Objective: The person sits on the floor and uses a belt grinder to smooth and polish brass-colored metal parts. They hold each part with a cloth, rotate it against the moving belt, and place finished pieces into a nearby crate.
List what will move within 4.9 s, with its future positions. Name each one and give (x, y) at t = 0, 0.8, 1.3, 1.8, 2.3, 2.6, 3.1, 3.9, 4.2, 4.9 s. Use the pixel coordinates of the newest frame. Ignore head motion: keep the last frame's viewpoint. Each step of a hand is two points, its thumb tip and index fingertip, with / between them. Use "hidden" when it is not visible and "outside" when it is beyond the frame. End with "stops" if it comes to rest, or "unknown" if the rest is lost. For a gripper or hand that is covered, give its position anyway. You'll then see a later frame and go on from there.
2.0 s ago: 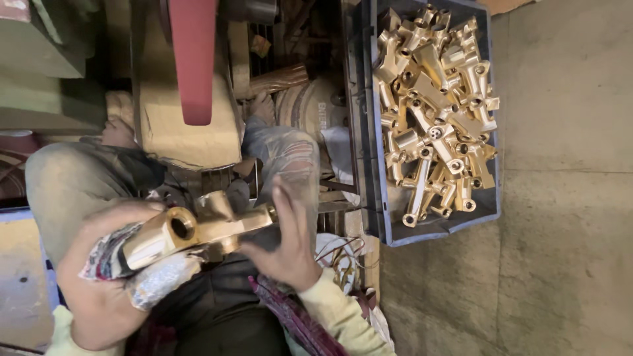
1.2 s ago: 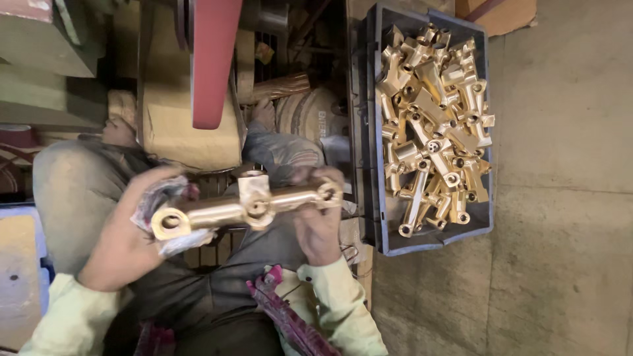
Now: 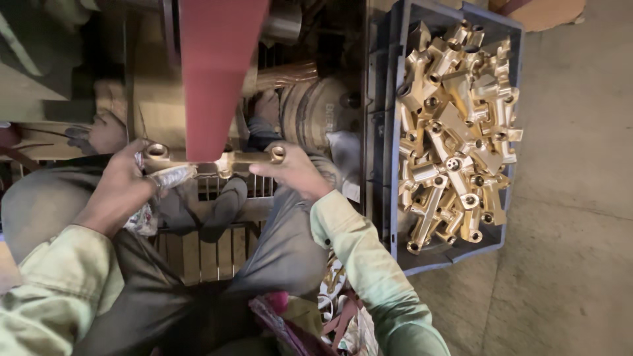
brass faucet body: (218, 158) (177, 158) (181, 156) (170, 147) hidden hidden hidden (9, 333) stops
brass faucet body: (424, 174) (424, 174) (424, 174) (424, 174) (424, 174) (424, 174) (484, 219) (257, 296) (257, 303) (271, 278)
patterned cloth rag: (146, 193) (100, 173) (102, 189) (103, 177) hidden hidden hidden (120, 331) outside (181, 278)
left hand: (164, 180)/(167, 155) (115, 192)/(112, 153) (126, 170)/(119, 138) (119, 178)/(99, 134) (293, 156)/(285, 130) (330, 120)/(318, 98) (273, 199)/(265, 164) outside/(152, 292) outside/(158, 335) (189, 298)/(205, 240)
right hand: (253, 171)/(263, 162) (221, 182)/(240, 151) (218, 164)/(233, 143) (219, 179)/(241, 156) (326, 230)/(344, 216) (420, 188)/(459, 172) (465, 216)/(486, 211) (307, 308)/(333, 236) (299, 289)/(327, 237) (248, 299)/(264, 242)

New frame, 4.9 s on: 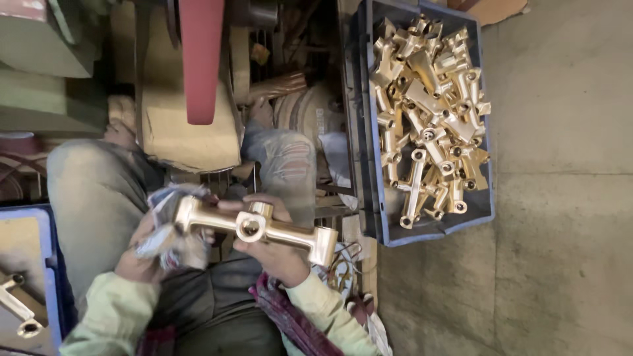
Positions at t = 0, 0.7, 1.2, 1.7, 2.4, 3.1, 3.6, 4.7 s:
brass faucet body: (254, 226) (227, 148) (227, 149) (228, 153) (275, 204) (230, 164) (223, 151) (178, 155)
patterned cloth rag: (170, 222) (188, 155) (185, 157) (185, 153) (149, 192) (164, 185) (172, 169) (96, 181)
left hand: (178, 237)/(193, 193) (207, 151)/(210, 142) (201, 147)/(206, 143) (197, 161)/(204, 148) (180, 204)/(135, 176) (144, 164)/(162, 159) (155, 143)/(173, 138) (118, 167)/(109, 155)
right hand: (233, 240)/(247, 194) (224, 156)/(226, 115) (219, 146)/(224, 124) (226, 160)/(224, 122) (253, 211)/(262, 174) (289, 182)/(275, 171) (268, 160)/(267, 152) (242, 145)/(232, 140)

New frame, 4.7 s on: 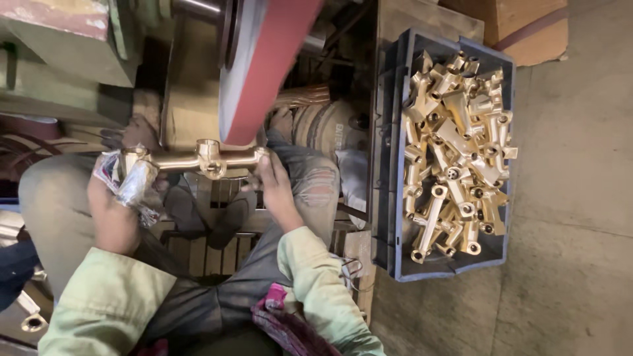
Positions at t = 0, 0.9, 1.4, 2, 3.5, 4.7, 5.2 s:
brass faucet body: (203, 160) (217, 184) (281, 210) (311, 205) (292, 215) (298, 209) (310, 222)
patterned cloth rag: (121, 180) (150, 216) (206, 232) (217, 215) (242, 215) (233, 224) (212, 232)
left hand: (145, 168)/(136, 153) (174, 210)/(160, 193) (229, 238)/(222, 218) (227, 221)/(220, 207) (259, 231)/(250, 211) (249, 239)/(241, 209) (233, 247)/(226, 215)
right hand: (266, 156)/(254, 149) (281, 173)/(261, 173) (306, 229)/(292, 200) (310, 219)/(319, 182) (270, 241)/(281, 199) (284, 233)/(297, 196) (314, 249)/(310, 201)

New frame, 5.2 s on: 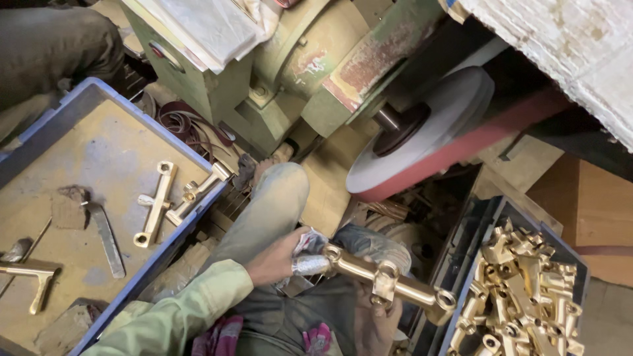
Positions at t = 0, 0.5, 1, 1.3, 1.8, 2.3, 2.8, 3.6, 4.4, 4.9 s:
brass faucet body: (386, 282) (372, 287) (376, 281) (350, 251) (367, 264) (379, 282) (354, 248) (349, 213) (336, 225) (325, 197)
patterned cloth rag: (310, 245) (294, 246) (294, 225) (319, 226) (337, 243) (307, 291) (317, 209) (312, 205) (289, 214) (289, 175)
left hand: (321, 265)/(322, 240) (310, 298)/(311, 233) (306, 257)/(314, 219) (328, 241)/(335, 226) (332, 266)/(353, 237) (331, 323)/(329, 276) (333, 214)/(338, 199) (316, 180)/(321, 185) (291, 198)/(299, 193) (298, 168)/(302, 158)
right hand: (378, 307)/(386, 269) (375, 335)/(380, 257) (362, 327)/(400, 265) (337, 264)/(378, 233) (360, 267)/(385, 257) (361, 274)/(401, 291) (388, 277)/(383, 258) (381, 231)/(390, 225) (377, 253)/(390, 238) (362, 217)/(351, 212)

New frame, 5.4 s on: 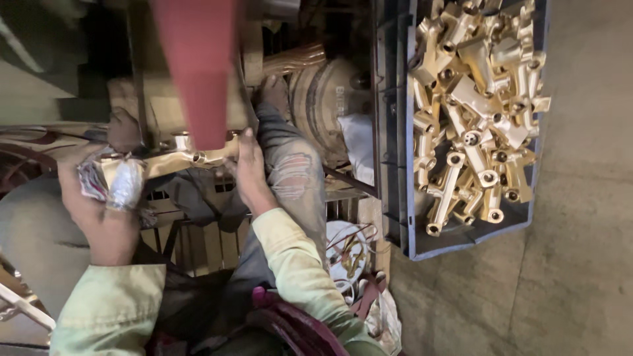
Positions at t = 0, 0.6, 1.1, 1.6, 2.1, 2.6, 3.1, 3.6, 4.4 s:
brass faucet body: (183, 159) (178, 216) (189, 334) outside (218, 335) (254, 335) (252, 341) (264, 238) (231, 163)
patterned cloth rag: (99, 178) (91, 269) outside outside (115, 349) outside outside (160, 217) (192, 174)
left hand: (130, 171)/(100, 153) (144, 256)/(99, 240) outside/(54, 323) outside outside/(104, 306) outside/(114, 345) outside/(102, 339) (185, 240)/(168, 198) (212, 169)/(209, 153)
right hand: (247, 130)/(229, 134) (244, 172)/(222, 174) (340, 339)/(315, 255) outside/(334, 266) outside/(312, 270) outside/(263, 262) outside/(258, 261) (238, 263)/(266, 198) (228, 184)/(230, 161)

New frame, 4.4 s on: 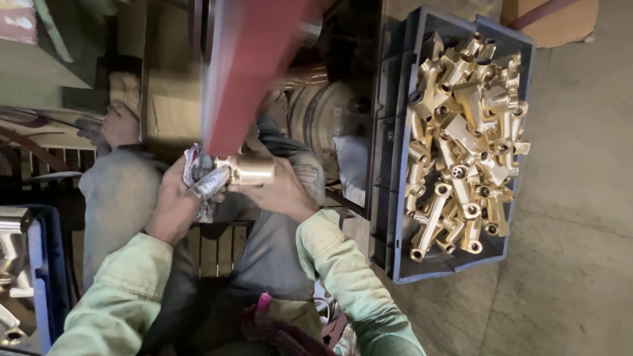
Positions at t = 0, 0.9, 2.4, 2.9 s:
brass faucet body: (237, 170) (234, 177) (239, 156) (232, 171)
right hand: (233, 190)/(236, 169) (241, 151)/(245, 173) (233, 190)/(237, 155) (245, 147)/(234, 156)

